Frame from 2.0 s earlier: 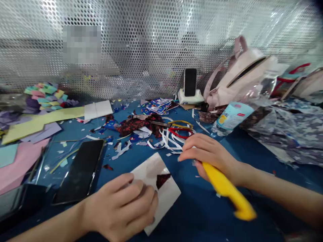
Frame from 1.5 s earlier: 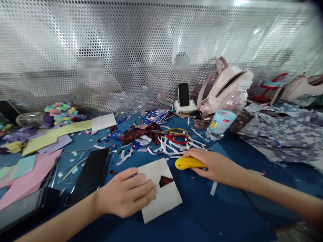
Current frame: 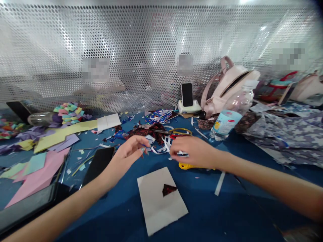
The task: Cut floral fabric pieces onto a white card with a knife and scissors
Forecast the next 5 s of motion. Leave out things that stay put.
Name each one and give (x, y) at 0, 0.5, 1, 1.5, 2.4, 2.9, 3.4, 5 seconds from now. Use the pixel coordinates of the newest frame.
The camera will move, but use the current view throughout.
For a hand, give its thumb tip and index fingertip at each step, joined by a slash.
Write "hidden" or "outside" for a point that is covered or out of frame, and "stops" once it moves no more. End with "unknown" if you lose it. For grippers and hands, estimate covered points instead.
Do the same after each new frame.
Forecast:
red and yellow scissors: (175, 132) (174, 131) (181, 105) (159, 95) (155, 107) (157, 105) (158, 103) (165, 98)
large dark floral fabric: (149, 132) (147, 132) (143, 128) (147, 123) (139, 117) (139, 117) (139, 119) (141, 125)
left hand: (143, 148)/(149, 146) (153, 121)/(152, 117) (144, 107)/(143, 105) (143, 106)/(144, 104) (130, 96)/(128, 93) (129, 98)/(127, 95) (132, 103)/(131, 101) (147, 114)/(148, 113)
right hand: (172, 157)/(175, 157) (178, 131)/(177, 126) (171, 112)/(177, 115) (151, 99)/(151, 99) (150, 111)/(150, 108) unknown

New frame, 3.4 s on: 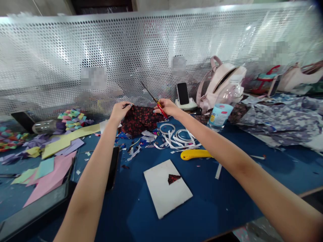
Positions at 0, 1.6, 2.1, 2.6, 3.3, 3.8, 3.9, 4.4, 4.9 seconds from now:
red and yellow scissors: (157, 103) (163, 97) (157, 102) (161, 99) (181, 76) (193, 67) (195, 63) (201, 59) (213, 51)
large dark floral fabric: (140, 119) (142, 124) (143, 123) (144, 122) (144, 112) (149, 105) (148, 102) (144, 98) (148, 94)
left hand: (133, 104)/(131, 102) (147, 113)/(148, 113) (147, 112)/(147, 111) (146, 115)/(146, 114) (134, 108)/(133, 106) (126, 94)/(126, 94) (123, 89)/(124, 90) (119, 83)/(122, 84) (118, 82)/(127, 79)
right hand: (153, 104)/(152, 102) (155, 103)/(162, 101) (151, 107)/(150, 106) (154, 101)/(154, 101) (167, 83)/(177, 85) (177, 75)/(185, 78) (179, 73)/(185, 76) (181, 68)/(189, 73) (191, 60)/(198, 64)

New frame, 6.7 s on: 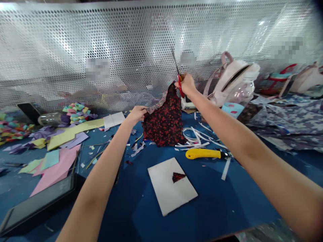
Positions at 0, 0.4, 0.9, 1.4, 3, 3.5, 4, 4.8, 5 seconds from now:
red and yellow scissors: (182, 84) (173, 90) (177, 119) (183, 133) (167, 147) (169, 146) (170, 148) (169, 145) (168, 143)
large dark floral fabric: (165, 122) (162, 128) (161, 129) (162, 130) (162, 125) stops
left hand: (151, 109)/(150, 109) (148, 111)/(147, 111) (148, 123)/(146, 123) (149, 123)/(148, 122) (150, 130)/(149, 126) stops

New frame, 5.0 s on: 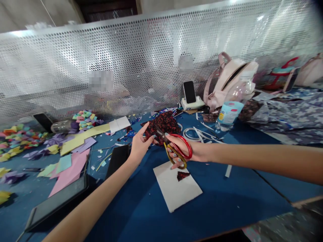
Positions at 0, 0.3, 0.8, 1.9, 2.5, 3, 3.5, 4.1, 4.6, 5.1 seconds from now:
red and yellow scissors: (171, 143) (170, 141) (171, 139) (176, 133) (178, 131) (176, 129) (176, 129) (177, 128) (177, 128) (174, 125)
large dark floral fabric: (165, 125) (164, 124) (165, 124) (169, 123) (171, 123) (175, 121) (176, 122) (171, 126) (172, 126) (171, 129)
left hand: (155, 132)/(154, 126) (154, 132)/(154, 126) (154, 133)/(153, 125) (152, 134)/(152, 123) (148, 130)/(148, 125) (149, 128)/(150, 124) (147, 123)/(148, 119) (154, 127)/(153, 125) (148, 122)/(148, 120) unknown
right hand: (164, 134)/(170, 150) (164, 135)/(169, 148) (166, 131)/(171, 147) (170, 125)/(177, 140) (172, 124)/(180, 140) (172, 124)/(178, 137) (173, 122)/(176, 137) (173, 123)/(176, 137) (173, 120)/(178, 137) (173, 118)/(178, 134)

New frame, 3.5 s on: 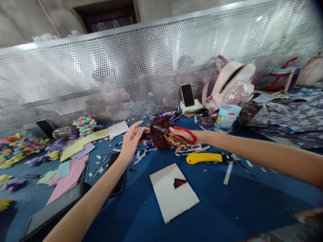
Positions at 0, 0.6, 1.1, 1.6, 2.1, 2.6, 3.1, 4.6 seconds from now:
red and yellow scissors: (172, 134) (172, 135) (172, 134) (169, 131) (164, 124) (171, 123) hidden (175, 129)
large dark floral fabric: (161, 134) (161, 135) (161, 135) (161, 138) (160, 140) (158, 128) stops
small dark floral fabric piece: hidden hidden hidden hidden hidden (143, 116) (155, 128) (171, 161)
left hand: (143, 129)/(144, 124) (150, 132)/(150, 130) (145, 128)/(145, 125) unknown
right hand: (169, 128)/(172, 142) (169, 129)/(172, 143) (169, 126)/(174, 143) (168, 124)/(174, 141) (158, 118)/(162, 130) (167, 124)/(166, 122) (162, 130)/(160, 124) (176, 153)/(174, 152)

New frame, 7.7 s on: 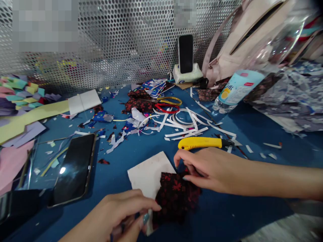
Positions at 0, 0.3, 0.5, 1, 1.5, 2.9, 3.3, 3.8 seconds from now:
yellow utility knife: (205, 143) (204, 143) (205, 142) (262, 95) (189, 132) (199, 126) (191, 124) (193, 127)
small dark floral fabric piece: (178, 196) (179, 177) stops
left hand: (141, 215)/(163, 210) (131, 199)/(144, 186) (132, 205)/(144, 186) (155, 225)/(155, 205) (170, 210)/(164, 187) (156, 191)/(166, 181) (155, 190)/(167, 181) (157, 187)/(167, 179)
right hand: (187, 177)/(180, 168) (196, 151)/(192, 142) (200, 150)/(197, 135) (229, 123)/(231, 113) (181, 156)/(180, 142) (178, 156)/(175, 151) (179, 149)/(176, 145) (178, 154)/(175, 149)

